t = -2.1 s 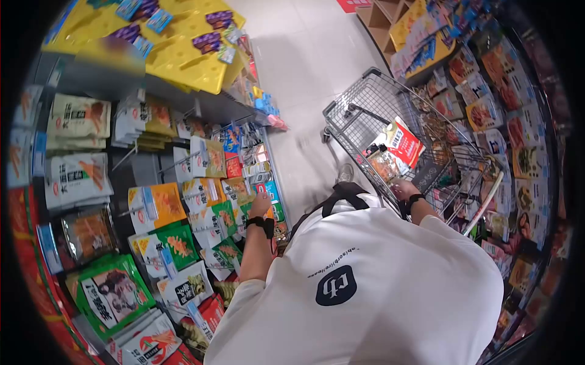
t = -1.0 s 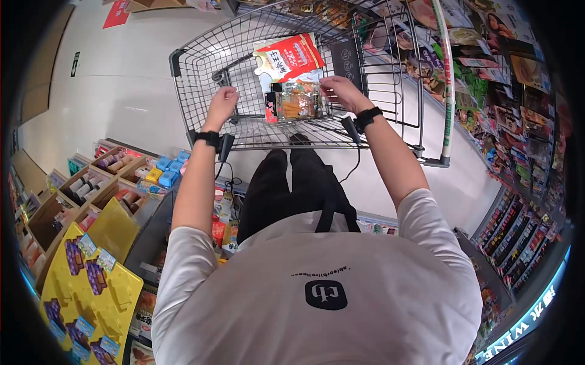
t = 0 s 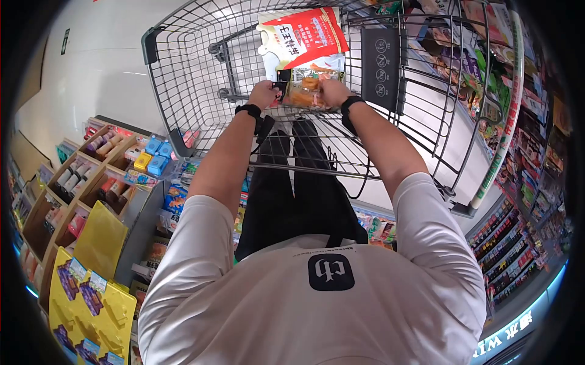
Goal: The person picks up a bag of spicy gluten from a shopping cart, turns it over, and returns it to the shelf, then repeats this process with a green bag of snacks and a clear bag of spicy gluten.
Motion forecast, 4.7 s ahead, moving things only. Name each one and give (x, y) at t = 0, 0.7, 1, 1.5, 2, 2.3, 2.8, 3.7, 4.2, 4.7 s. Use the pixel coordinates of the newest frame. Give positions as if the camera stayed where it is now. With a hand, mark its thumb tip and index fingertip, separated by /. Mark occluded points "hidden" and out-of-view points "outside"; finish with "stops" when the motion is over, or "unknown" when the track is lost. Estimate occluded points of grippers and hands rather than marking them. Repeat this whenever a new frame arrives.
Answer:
clear bag of spicy gluten: (304, 91) (205, 48) hidden hidden hidden hidden hidden hidden hidden hidden
left hand: (279, 90)/(273, 87) (172, 116)/(178, 91) (54, 223)/(68, 187) unknown
right hand: (318, 97)/(322, 94) (270, 92)/(257, 68) (145, 309)/(99, 160) unknown

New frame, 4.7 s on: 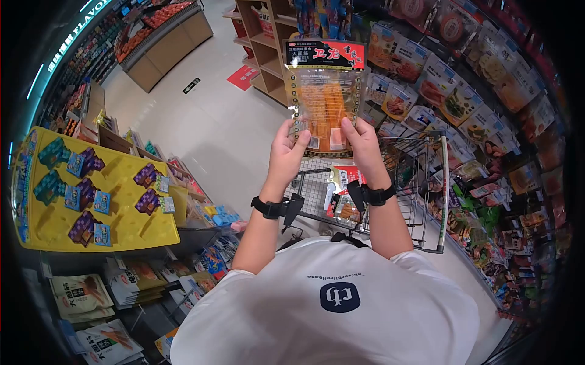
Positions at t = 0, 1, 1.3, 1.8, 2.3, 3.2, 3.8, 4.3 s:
clear bag of spicy gluten: (324, 99) (325, 104) (325, 105) (318, 104) (273, 130) (198, 268) (193, 319) (174, 331)
left hand: (308, 131)/(307, 118) (312, 131)/(308, 118) (319, 136)/(310, 118) (316, 135)/(304, 119) (285, 158)/(265, 149) (232, 286)/(207, 282) (227, 331)/(208, 328) (200, 340)/(192, 337)
right hand: (347, 119)/(335, 118) (338, 123)/(334, 123) (339, 123)/(335, 122) (333, 122)/(328, 121) (289, 151)/(286, 142) (229, 278)/(218, 264) (224, 323)/(212, 312) (198, 329)/(185, 321)

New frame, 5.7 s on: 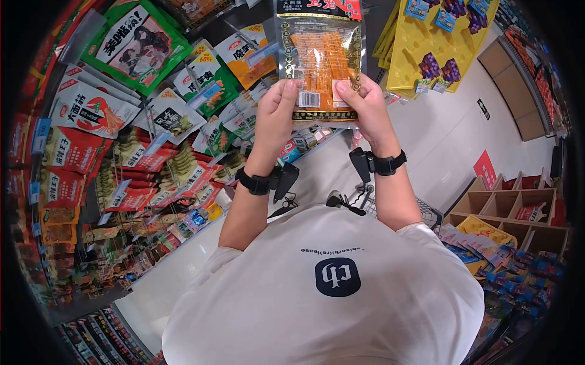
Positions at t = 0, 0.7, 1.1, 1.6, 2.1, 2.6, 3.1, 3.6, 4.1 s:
clear bag of spicy gluten: (322, 57) (306, 10) (275, 10) outside outside (205, 1) (215, 5) outside outside
left hand: (291, 83)/(307, 84) (329, 90)/(326, 60) (267, 66)/(250, 54) (228, 46)/(223, 44) (206, 27)/(197, 21) (206, 29)/(198, 27) outside outside outside
right hand: (341, 83)/(333, 72) (311, 56)/(320, 28) (307, 23)/(291, 18) (248, 15)/(249, 5) (232, 7)/outside (229, 9)/(228, 1) (243, 21)/(239, 10) (239, 5)/outside (232, 1)/outside

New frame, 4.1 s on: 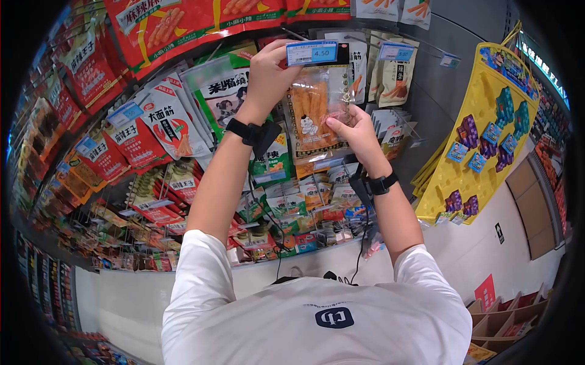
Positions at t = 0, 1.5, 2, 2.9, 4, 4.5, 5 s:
clear bag of spicy gluten: (317, 106) (311, 101) (297, 80) stops
left hand: (302, 62)/(303, 49) (297, 62)/(294, 47) (291, 109)/(296, 100) (249, 261)/(251, 262) (274, 258)/(271, 261) (318, 278)/(316, 279) (377, 318)/(377, 317)
right hand: (330, 120)/(330, 110) (322, 114)/(321, 106) (305, 92)/(306, 89) (317, 98)/(320, 99) (375, 320)/(377, 317) outside outside

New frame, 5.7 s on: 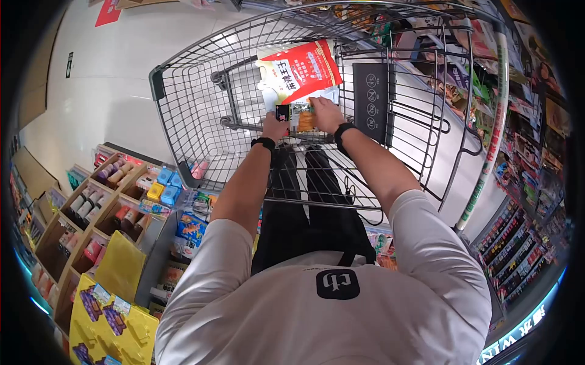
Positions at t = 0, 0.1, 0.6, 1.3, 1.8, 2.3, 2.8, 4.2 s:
clear bag of spicy gluten: (301, 119) (301, 119) (298, 114) (219, 135) (106, 363) outside outside outside
left hand: (290, 122)/(276, 115) (288, 122)/(280, 118) (283, 107)/(281, 105) (195, 196)/(222, 179) (137, 358)/(140, 342) outside outside outside
right hand: (316, 115)/(314, 100) (314, 115)/(313, 98) (314, 115)/(314, 110) (289, 109)/(264, 119) outside/(123, 345) outside outside outside

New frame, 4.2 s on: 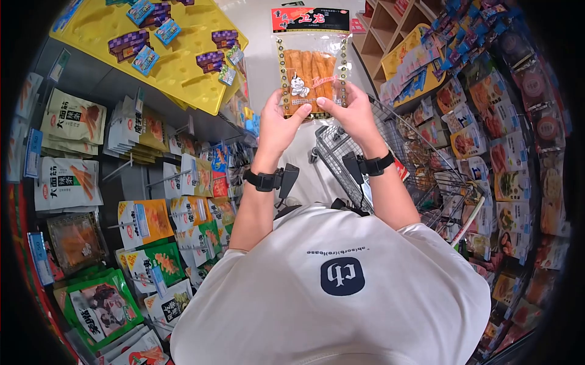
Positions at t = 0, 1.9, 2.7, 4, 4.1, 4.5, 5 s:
clear bag of spicy gluten: (312, 65) (163, 115) (268, 37) (282, 42) (282, 42) (283, 40) (278, 39)
left hand: (310, 104)/(295, 89) (161, 157)/(172, 141) (242, 67)/(260, 63) (272, 83)/(259, 69) (273, 82)/(260, 69) (275, 76)/(262, 61) (252, 73)/(256, 69)
right hand: (319, 99)/(326, 84) (199, 95)/(190, 111) (310, 42)/(291, 50) (291, 63)/(288, 56) stops

